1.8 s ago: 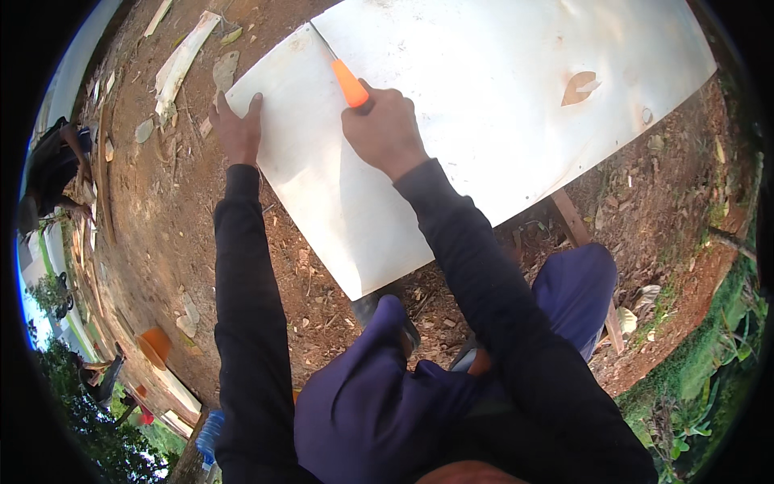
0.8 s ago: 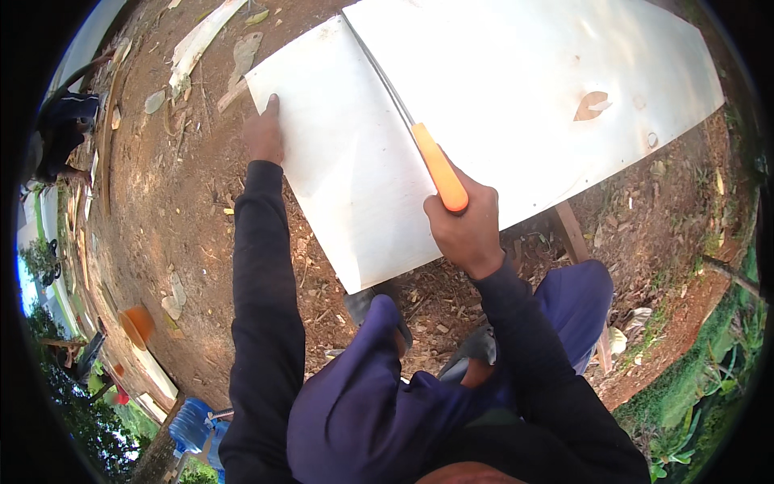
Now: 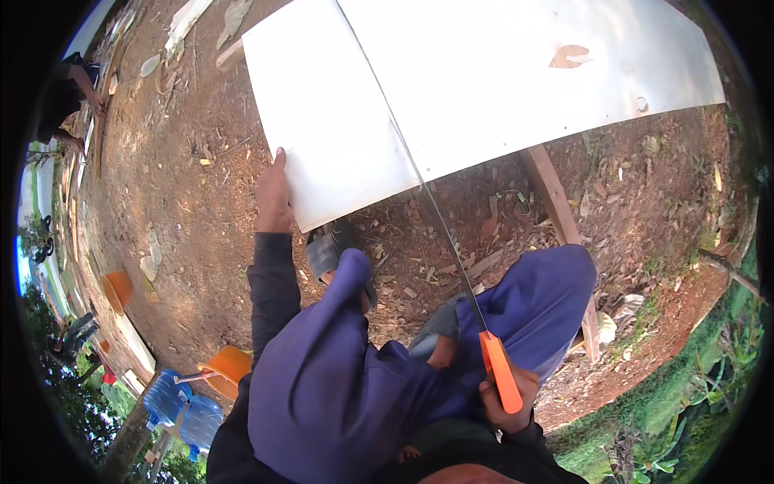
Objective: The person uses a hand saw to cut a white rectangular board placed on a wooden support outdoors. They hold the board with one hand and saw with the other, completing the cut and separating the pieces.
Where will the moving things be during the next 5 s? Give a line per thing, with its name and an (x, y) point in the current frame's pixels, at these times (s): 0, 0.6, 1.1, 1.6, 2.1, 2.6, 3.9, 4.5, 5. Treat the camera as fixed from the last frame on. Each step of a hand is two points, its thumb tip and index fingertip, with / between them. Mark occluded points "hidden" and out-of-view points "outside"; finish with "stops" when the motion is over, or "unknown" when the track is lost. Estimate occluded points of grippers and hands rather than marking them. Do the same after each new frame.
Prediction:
hand saw with orange handle: (476, 312) (476, 319) (462, 273) (442, 197) (429, 191) (435, 235) (447, 263) (402, 120) (405, 114)
left hand: (278, 148)/(293, 157) (275, 140)/(282, 160) (276, 144)/(291, 160) (263, 104)/(276, 126) (264, 110)/(279, 127) (259, 111)/(272, 130) (261, 112)/(272, 130) (265, 107)/(277, 126) (267, 111)/(278, 133)
right hand: (485, 385)/(492, 344) (481, 387)/(491, 344) (465, 326)/(474, 280) (446, 268)/(451, 275) (430, 268)/(442, 216) (436, 301)/(446, 248) (442, 321)/(452, 268) (411, 201)/(420, 158) (411, 169)/(414, 162)

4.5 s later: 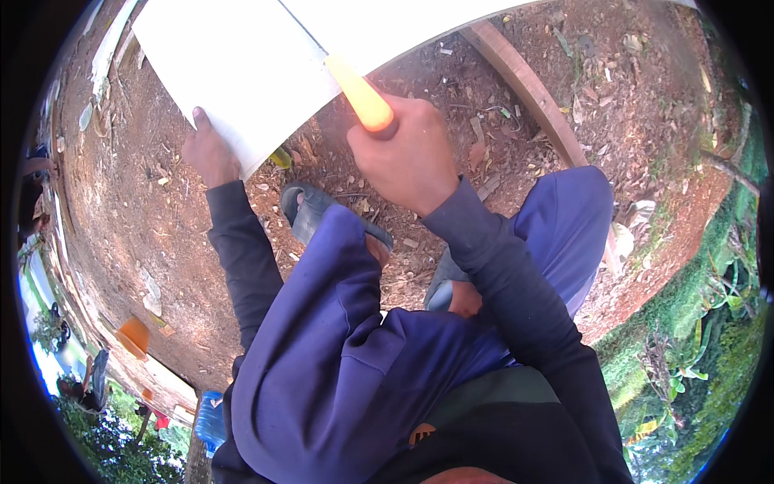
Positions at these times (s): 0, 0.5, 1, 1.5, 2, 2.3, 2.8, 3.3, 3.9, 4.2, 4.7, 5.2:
hand saw with orange handle: (334, 64) (333, 56) (449, 220) (431, 183) (354, 79) (423, 185) (353, 86) (414, 186) (445, 193) (439, 190) (408, 160) (371, 90)
small white rectangular board piece: (235, 60) (235, 60) (235, 60) (235, 60) (235, 60) (235, 60) (235, 60) (235, 60) (191, 115) (178, 112) (222, 108) (222, 108)
left hand: (195, 112)/(214, 125) (198, 115)/(218, 131) (197, 114)/(217, 127) (199, 114)/(218, 131) (199, 107)/(221, 124) (203, 114)/(223, 127) (205, 109)/(227, 122) (201, 114)/(221, 125) (176, 149)/(197, 153) (184, 101)/(157, 121) outside outside
right hand: (373, 151)/(369, 100) (361, 116)/(363, 106) (461, 295)/(460, 276) (445, 254)/(443, 232) (390, 176)/(401, 175) (437, 258)/(433, 230) (384, 165)/(389, 162) (430, 258)/(428, 241) (470, 270)/(478, 272) (471, 286)/(479, 279) (426, 228)/(435, 231) (393, 158)/(406, 166)

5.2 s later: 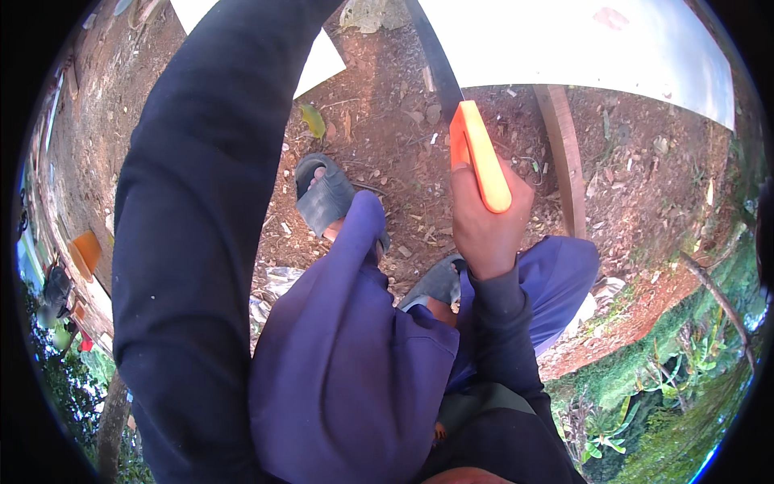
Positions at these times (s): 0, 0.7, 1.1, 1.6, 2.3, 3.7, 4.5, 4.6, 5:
hand saw with orange handle: (462, 109) (470, 231) (471, 199) (458, 109) (470, 189) (474, 214) (444, 97) (454, 100) (462, 192)
left hand: outside outside outside outside outside outside outside (297, 20)/outside (369, 114)/(364, 98)
right hand: (455, 179)/(463, 191) (467, 276)/(472, 274) (468, 260)/(473, 259) (452, 178)/(459, 178) (467, 249)/(475, 256) (474, 271)/(478, 268) (431, 160)/(444, 160) (451, 155)/(456, 159) (458, 241)/(460, 242)

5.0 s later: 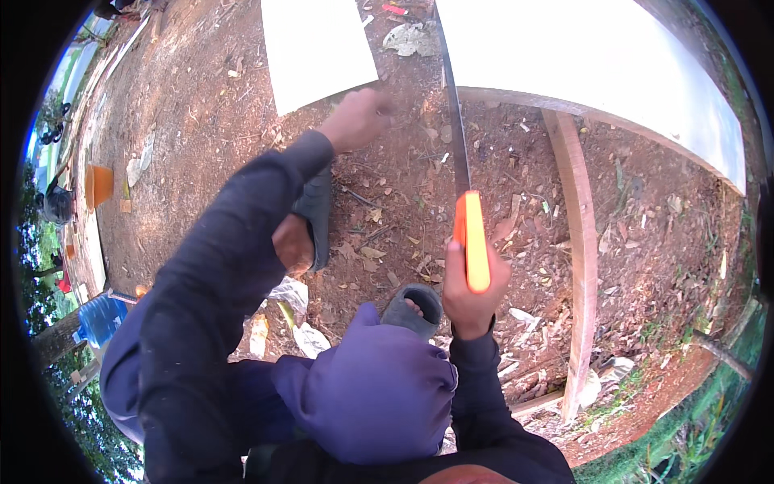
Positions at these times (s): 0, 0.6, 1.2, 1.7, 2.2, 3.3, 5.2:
hand saw with orange handle: (464, 181) (467, 171) (471, 102) (469, 124) (480, 207) (470, 178) (466, 126)
left hand: (392, 119)/(392, 108) (385, 141)/(388, 135) (387, 165)/(387, 164) (280, 142)/(251, 147) (297, 139)/(263, 141) (173, 72)/(164, 69) (261, 40)/(260, 38)
right hand: (452, 238)/(455, 243) (459, 227)/(459, 230) (463, 155)/(466, 157) (460, 176)/(465, 190) (466, 261)/(468, 255) (466, 241)/(463, 234) (457, 172)/(458, 181)

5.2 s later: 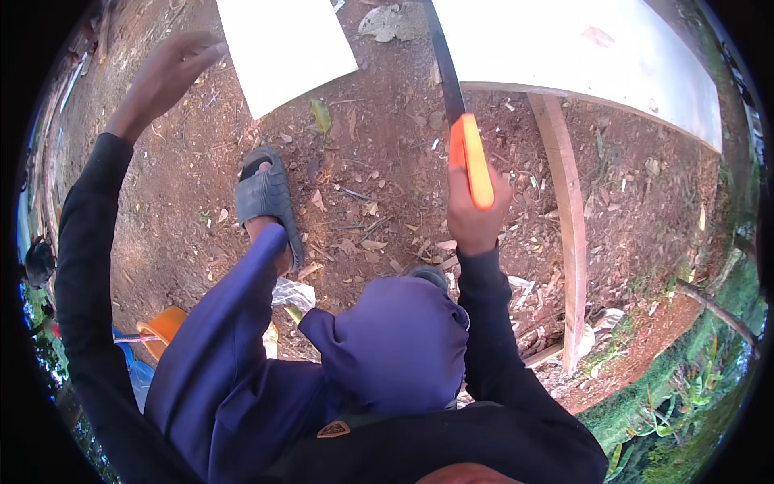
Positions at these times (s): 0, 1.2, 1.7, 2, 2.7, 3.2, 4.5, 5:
hand saw with orange handle: (461, 119) (460, 97) (458, 114) (458, 128) (462, 226) (459, 183) (442, 90) (449, 144)
left hand: (225, 47)/(221, 44) (482, 72)/(492, 39) (477, 65)/(490, 28) (479, 71)/(495, 32) (477, 68)/(493, 29) (476, 74)/(498, 31) (467, 65)/(498, 23) (475, 72)/(491, 31)
right hand: (456, 165)/(458, 173) (452, 169)/(456, 178) (452, 179)/(454, 181) (458, 203)/(456, 202) (456, 274)/(459, 258) (455, 226)/(458, 225) (435, 167)/(442, 168) (446, 204)/(449, 205)

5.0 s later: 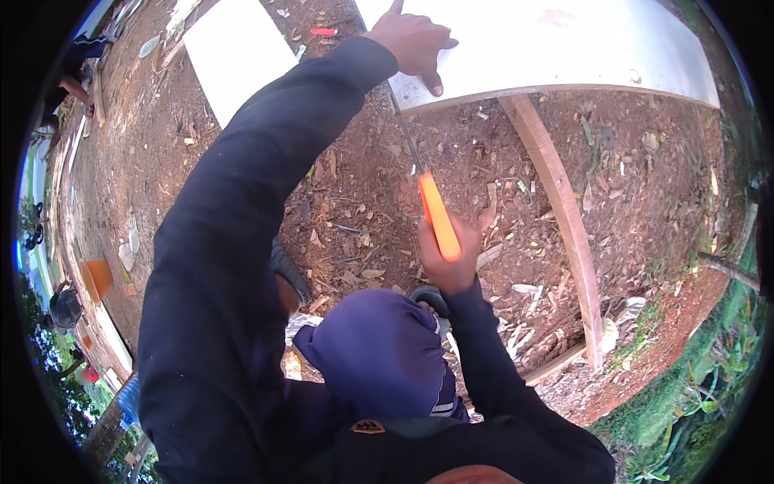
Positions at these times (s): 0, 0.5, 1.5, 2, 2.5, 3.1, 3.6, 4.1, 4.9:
hand saw with orange handle: (423, 174) (448, 250) (423, 98) (429, 182) (448, 264) (420, 121) (421, 204) (443, 264) (486, 321)
left hand: (439, 95)/(450, 48) (437, 92)/(442, 49) (448, 86)/(447, 49) (442, 85)/(446, 45) (436, 86)/(443, 42) (460, 91)/(477, 42) (435, 86)/(451, 35) (434, 90)/(445, 39) (369, 53)/(361, 44)
right hand: (428, 233)/(431, 234) (445, 292)/(445, 289) (423, 178)/(429, 186) (431, 220)/(437, 217) (441, 287)/(441, 279) (421, 194)/(428, 195) (415, 249)/(419, 241) (436, 277)/(436, 264) (481, 358)/(487, 353)

